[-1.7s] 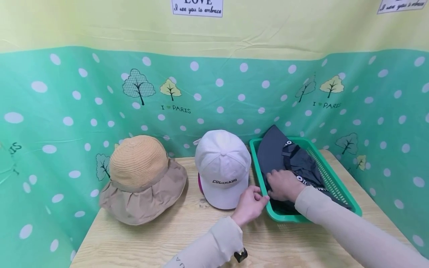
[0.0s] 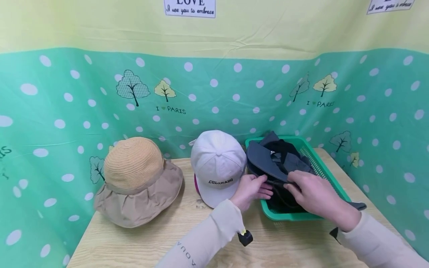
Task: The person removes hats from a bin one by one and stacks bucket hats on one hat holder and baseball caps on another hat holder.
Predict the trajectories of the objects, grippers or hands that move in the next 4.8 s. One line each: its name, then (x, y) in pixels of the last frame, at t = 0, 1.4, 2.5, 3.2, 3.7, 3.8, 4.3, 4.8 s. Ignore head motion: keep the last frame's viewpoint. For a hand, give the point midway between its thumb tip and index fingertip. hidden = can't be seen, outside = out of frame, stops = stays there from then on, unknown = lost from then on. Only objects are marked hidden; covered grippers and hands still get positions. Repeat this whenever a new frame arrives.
dark gray bucket hat with lettered band: (282, 165) (304, 162) (306, 142) (306, 158) (307, 170) (307, 171) (300, 166) (282, 163)
left hand: (267, 180) (253, 180) (256, 176) (256, 175) (256, 177) (254, 175) (250, 166) (234, 164)
right hand: (287, 189) (351, 136) (364, 134) (368, 143) (357, 160) (356, 160) (348, 152) (325, 145)

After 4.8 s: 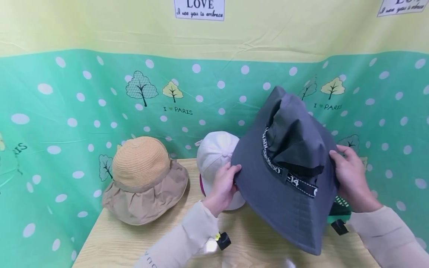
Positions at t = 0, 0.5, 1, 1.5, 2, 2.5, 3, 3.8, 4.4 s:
dark gray bucket hat with lettered band: (288, 165) (254, 166) (214, 165) (170, 162) (142, 156) (140, 163) (144, 179) stops
left hand: (240, 165) (203, 156) (160, 154) (114, 158) (95, 162) (89, 173) (98, 189) (97, 188) (122, 187)
right hand: (332, 148) (301, 148) (263, 146) (223, 141) (184, 145) (180, 163) (185, 176) (181, 203) (211, 209)

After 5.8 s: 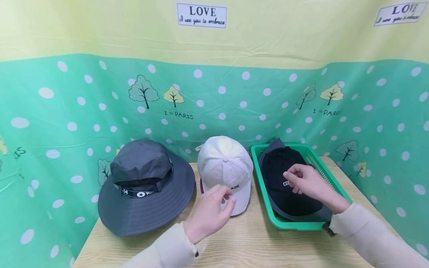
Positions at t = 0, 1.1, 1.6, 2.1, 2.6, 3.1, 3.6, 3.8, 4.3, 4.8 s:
black Colorado baseball cap: (288, 181) (289, 181) (289, 181) (291, 181) (298, 179) (303, 177) (301, 172) (299, 174) (297, 186) (292, 177)
left hand: (231, 199) (267, 207) (267, 210) (268, 210) (268, 210) (267, 209) (267, 192) (270, 189) (270, 192) (265, 183)
right hand: (285, 177) (297, 168) (297, 171) (302, 169) (306, 163) (313, 160) (317, 153) (314, 157) (312, 173) (321, 179)

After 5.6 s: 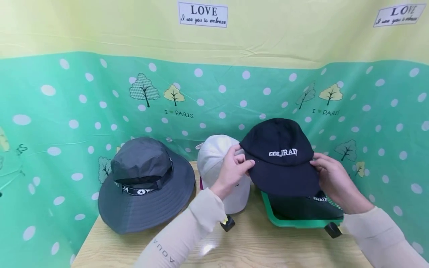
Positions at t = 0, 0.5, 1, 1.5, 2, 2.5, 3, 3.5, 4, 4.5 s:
black Colorado baseball cap: (281, 156) (242, 137) (225, 145) (225, 153) (223, 161) (224, 167) (224, 172) stops
left hand: (247, 154) (208, 137) (195, 147) (195, 157) (194, 165) (202, 173) (205, 187) stops

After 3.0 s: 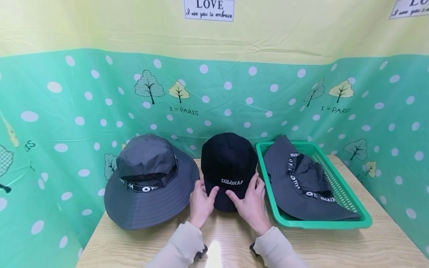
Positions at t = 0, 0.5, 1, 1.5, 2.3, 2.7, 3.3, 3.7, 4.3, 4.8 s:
left hand: (210, 186) (211, 187) (211, 188) (208, 188) (224, 196) (240, 199) (265, 201) (270, 200) stops
right hand: (241, 183) (241, 184) (242, 185) (238, 196) (261, 220) (278, 203) (282, 193) (285, 200) (282, 210) (281, 203)

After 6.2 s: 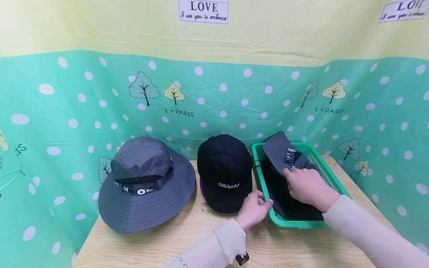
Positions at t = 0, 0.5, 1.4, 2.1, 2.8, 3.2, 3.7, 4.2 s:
dark gray bucket hat with lettered band: (294, 162) (286, 158) (283, 167) (303, 177) (308, 173) (308, 171) (310, 168) (309, 177)
left hand: (268, 202) (266, 188) (271, 178) (268, 182) (267, 181) (268, 177) (260, 174) (251, 189)
right hand: (287, 182) (300, 179) (292, 192) (310, 160) (330, 141) (325, 135) (350, 140) (352, 151)

